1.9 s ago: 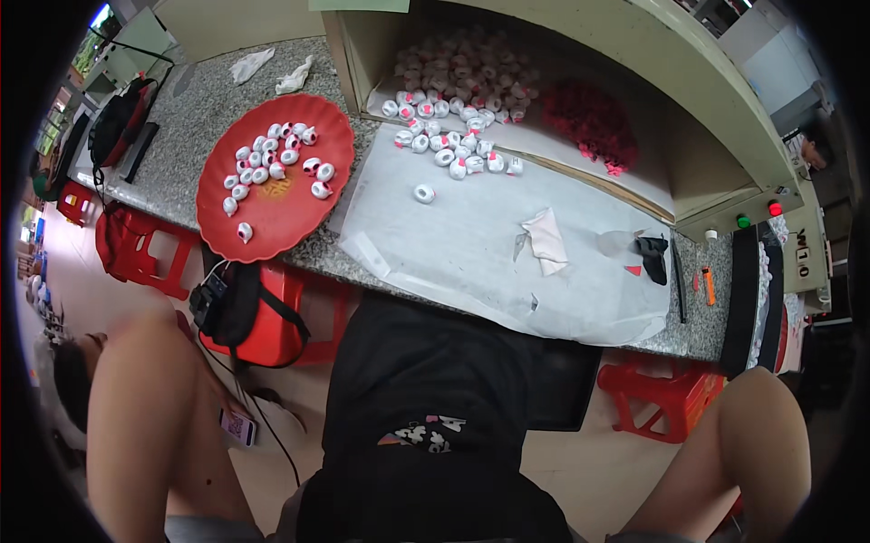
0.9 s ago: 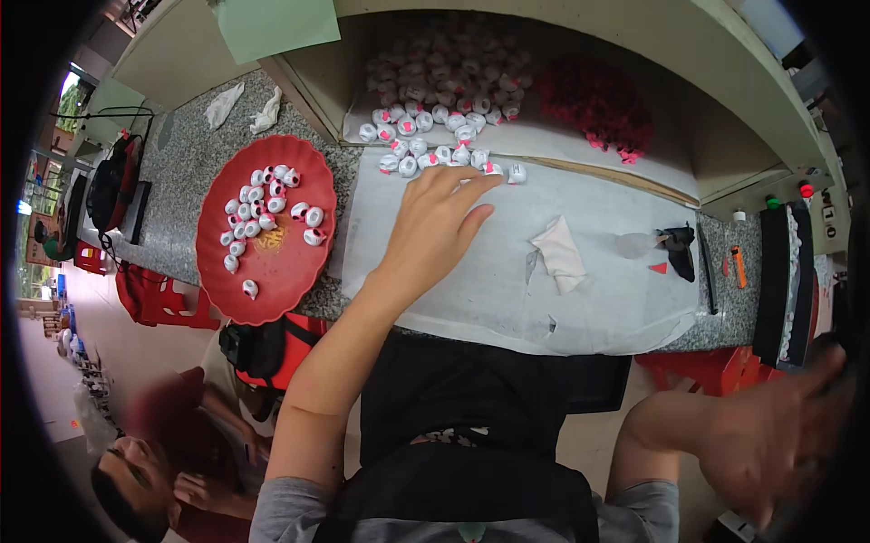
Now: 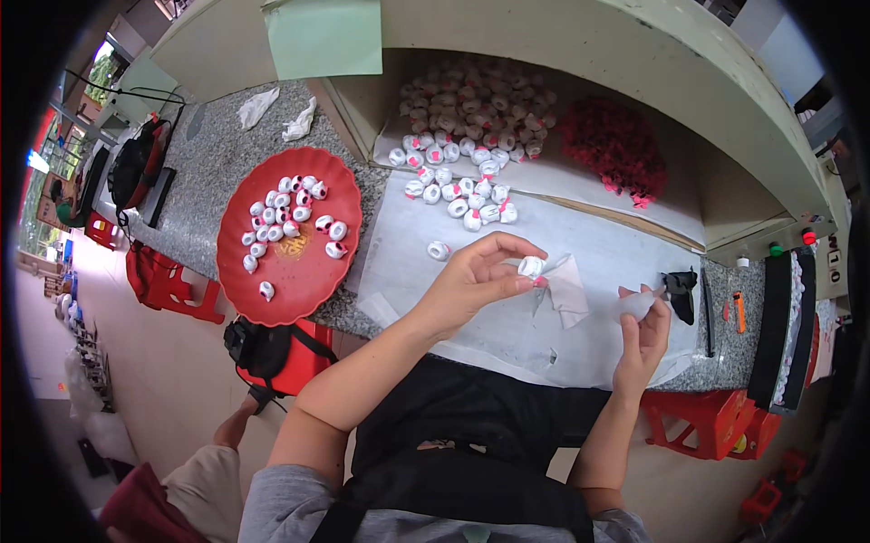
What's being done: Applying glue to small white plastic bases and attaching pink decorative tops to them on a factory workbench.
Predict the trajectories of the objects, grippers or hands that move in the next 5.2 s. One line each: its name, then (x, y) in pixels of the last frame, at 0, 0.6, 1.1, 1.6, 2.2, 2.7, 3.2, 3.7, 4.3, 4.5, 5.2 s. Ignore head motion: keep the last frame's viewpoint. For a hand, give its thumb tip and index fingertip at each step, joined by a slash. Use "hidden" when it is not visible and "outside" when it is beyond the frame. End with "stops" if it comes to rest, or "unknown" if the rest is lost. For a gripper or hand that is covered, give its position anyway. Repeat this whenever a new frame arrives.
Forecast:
white plastic toy head with pink bow: (531, 269) (490, 313) (496, 328) (499, 329) (502, 332) (504, 334) (505, 335) (508, 338) (486, 320) (471, 304) (466, 306)
translucent glue bottle: (636, 304) (624, 354) (574, 385) (568, 384) (572, 387) (570, 390) (569, 391) (562, 388) (600, 359) (621, 238) (593, 146)
left hand: (528, 281)/(535, 251) (487, 332)/(482, 298) (498, 351)/(492, 312) (501, 351)/(497, 313) (503, 355)/(498, 316) (504, 355)/(504, 317) (506, 357)/(505, 319) (511, 359)/(512, 324) (494, 343)/(490, 307) (477, 327)/(469, 288) (472, 330)/(463, 291)
right hand: (629, 314)/(642, 291) (630, 363)/(642, 327) (552, 410)/(598, 373) (536, 408)/(590, 374) (537, 408)/(594, 380) (534, 413)/(591, 381) (542, 414)/(590, 382) (531, 411)/(582, 382) (576, 362)/(618, 348) (609, 250)/(623, 221) (586, 150)/(593, 138)

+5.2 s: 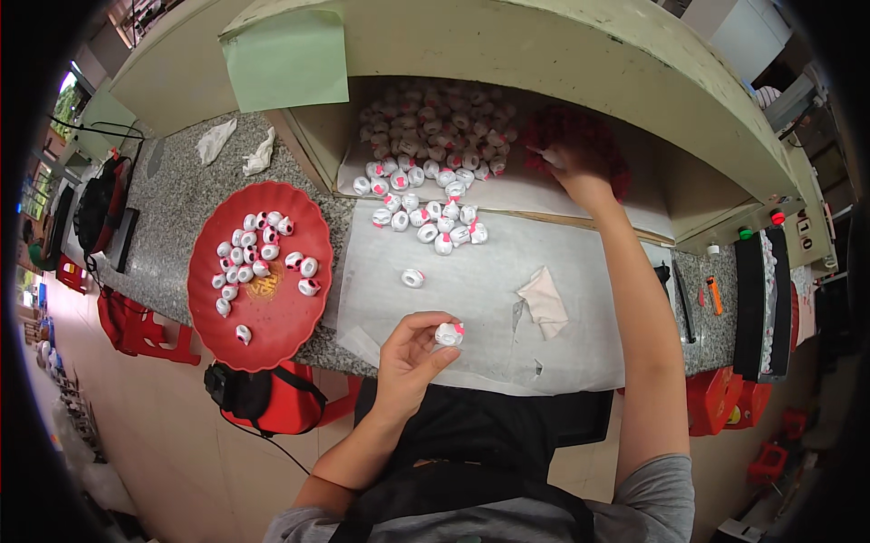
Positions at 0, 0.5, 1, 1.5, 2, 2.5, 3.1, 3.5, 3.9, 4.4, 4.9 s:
white plastic toy head with pink bow: (449, 334) (451, 339) (475, 340) (484, 350) (490, 357) (494, 373) (491, 378) (489, 378) (489, 370) (490, 370) (490, 379)
translucent glue bottle: (555, 157) (569, 207) (557, 332) (559, 358) (546, 358) (533, 373) (536, 378) (534, 379) (534, 374) (535, 375) (533, 382)
pink toy sunglasses piece: hidden (539, 208) (515, 331) (503, 366) (492, 362) (494, 380) (492, 379) (491, 378) (490, 378) (491, 378) hidden
left hand: (456, 356)/(443, 319) (459, 358)/(446, 324) (478, 359)/(467, 324) (484, 364)/(481, 332) (487, 371)/(488, 345) (483, 385)/(488, 357) (484, 391)/(485, 367) (482, 390)/(484, 366) (478, 383)/(486, 355) (482, 385)/(485, 359) (480, 387)/(484, 362)
right hand: (548, 162)/(554, 149) (545, 223)/(543, 204) (517, 337)/(521, 324) (515, 366)/(520, 357) (503, 363)/(514, 352) (493, 387)/(494, 352) (491, 388)/(493, 360) (489, 387)/(491, 356) (492, 379)/(487, 348) (494, 377)/(490, 348) (488, 391)/(492, 355)

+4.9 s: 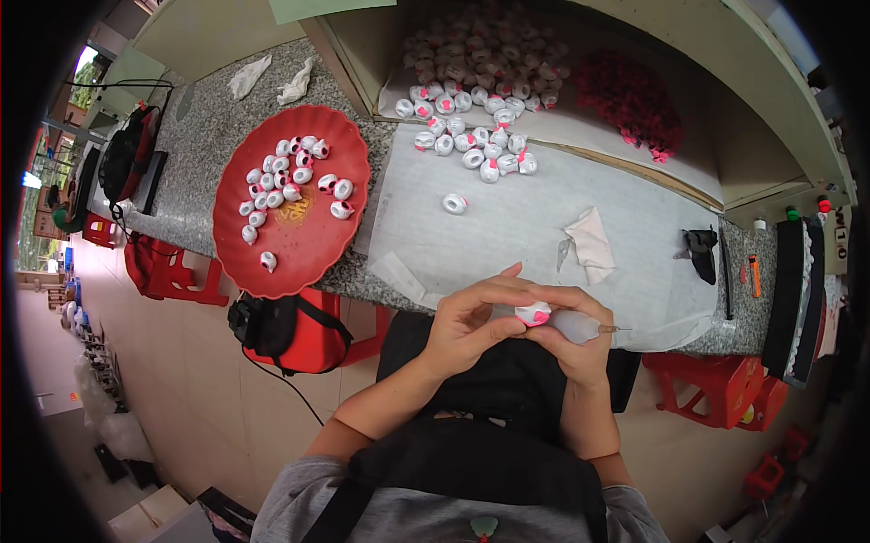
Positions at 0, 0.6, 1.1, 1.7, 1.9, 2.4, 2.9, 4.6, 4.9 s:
white plastic toy head with pink bow: (533, 314) (563, 304) (550, 308) (478, 306) (505, 280) (380, 239) (286, 209) stops
translucent glue bottle: (576, 326) (603, 314) (590, 315) (555, 328) (595, 305) hidden hidden hidden hidden
left hand: (519, 325)/(528, 296) (542, 317)/(554, 300) (532, 321)/(541, 302) (491, 330)/(485, 293) (498, 292)/(497, 265) (323, 249)/(307, 225) (392, 301)/(388, 282) (461, 359)/(450, 356) (324, 341)/(313, 343)
right hand: (527, 330)/(535, 290) (555, 316)/(567, 284) (541, 319)/(551, 294) (517, 345)/(519, 316) (562, 299)/(566, 268) (658, 259)/(655, 255) (653, 253)/(664, 244) (485, 341)/(490, 331) (404, 354)/(408, 350)

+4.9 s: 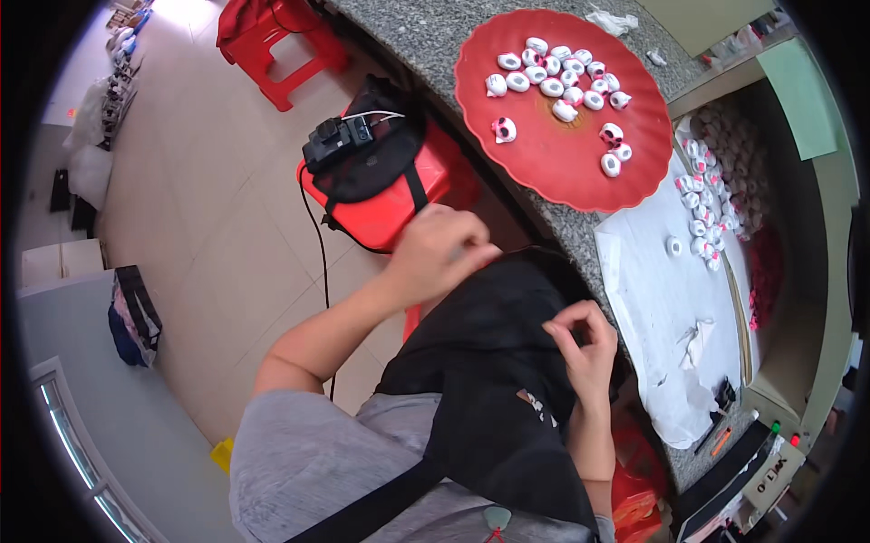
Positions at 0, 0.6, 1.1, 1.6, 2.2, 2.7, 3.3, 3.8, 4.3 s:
black electronic device with cables: (339, 141) (339, 141) (350, 144) (356, 160) (370, 171) (368, 174) (377, 174) (359, 167) hidden
black waist bag: (370, 153) (370, 153) (383, 153) (384, 154) (393, 160) (387, 151) (396, 155) (380, 156) (392, 156)
left hand: (486, 255)/(474, 249) (327, 174)/(306, 142) (336, 176)/(317, 128) (359, 192)/(326, 154) (369, 204)/(337, 163) (376, 205)/(347, 163) (367, 197)/(361, 180) (336, 177)/(332, 174) (392, 109)/(393, 103)
right hand: (548, 325)/(559, 325) (447, 249)/(444, 241) (375, 189)/(368, 178) (382, 193)/(381, 189) (418, 162)/(419, 159) (386, 195)/(384, 191) (387, 206)/(387, 204) (361, 209)/(357, 207) (373, 183)/(365, 182)

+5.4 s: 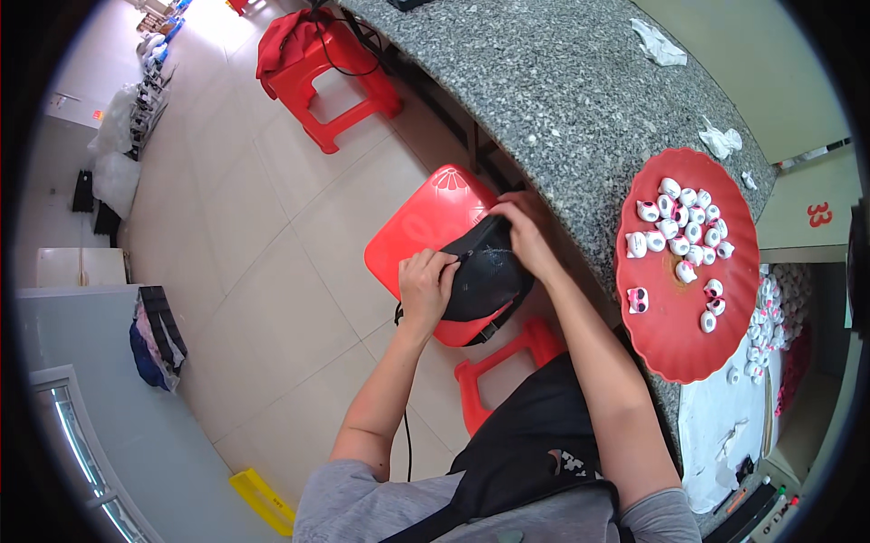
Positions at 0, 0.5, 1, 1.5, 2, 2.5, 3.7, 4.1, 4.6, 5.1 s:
translucent glue bottle: hidden hidden hidden hidden (727, 479) (730, 483) (752, 508) stops
white plastic toy head with pink bow: (733, 373) (733, 373) (733, 373) (733, 373) (732, 371) (729, 406) (730, 437) (730, 442) stops
left hand: (455, 264)/(450, 262) (413, 306)/(409, 306) (407, 305)/(404, 300) (529, 345)/(538, 335) (726, 380)/(744, 370) (725, 418)/(739, 406) (724, 449)/(740, 423) (723, 453)/(737, 430) (721, 455)/(735, 430) (717, 457)/(734, 432)
right hand: (511, 224)/(502, 211) (496, 241)/(490, 235) (452, 278)/(448, 273) (606, 438)/(608, 429) (705, 511)/(713, 514) (718, 475)/(737, 472) (736, 511)/(743, 500) (721, 506)/(737, 503) stops

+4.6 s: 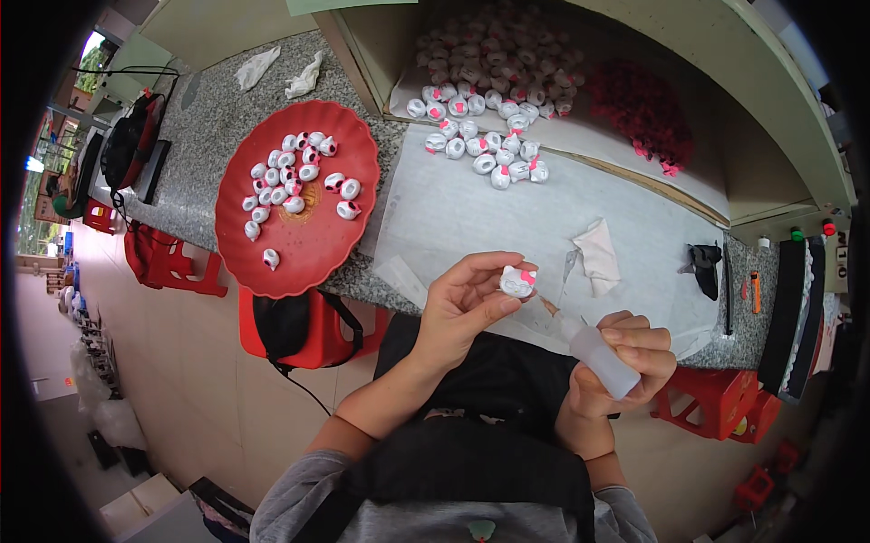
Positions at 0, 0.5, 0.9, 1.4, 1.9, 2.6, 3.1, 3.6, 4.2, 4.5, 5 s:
translucent glue bottle: (600, 357) (592, 357) (587, 357) (588, 360) (645, 181) (620, 135) (589, 262) (592, 294) (577, 296) (567, 310) (572, 304)
white plastic toy head with pink bow: (518, 281) (523, 286) (524, 287) (519, 285) (482, 253) (483, 264) (521, 262) (517, 273) (515, 277) (524, 296) (526, 297)
pink toy sunglasses piece: hidden hidden hidden hidden hidden hidden (541, 256) (527, 292) (518, 287) (525, 306) (527, 307)
left hand: (515, 303)/(515, 258) (520, 308)/(521, 261) (522, 310)/(526, 268) (519, 307)/(525, 267) (485, 278)/(476, 232) (489, 285)/(484, 241) (522, 286)/(523, 241) (514, 290)/(518, 253) (511, 297)/(514, 260) (510, 312)/(523, 282) (512, 311)/(523, 287)
right hand: (571, 385)/(623, 351) (564, 384)/(616, 352) (558, 383)/(612, 352) (561, 381)/(616, 352) (623, 188)/(629, 161) (612, 144)/(612, 129) (547, 261)/(551, 256) (543, 293)/(550, 286) (534, 297)/(547, 269) (519, 318)/(522, 274) (521, 313)/(522, 277)

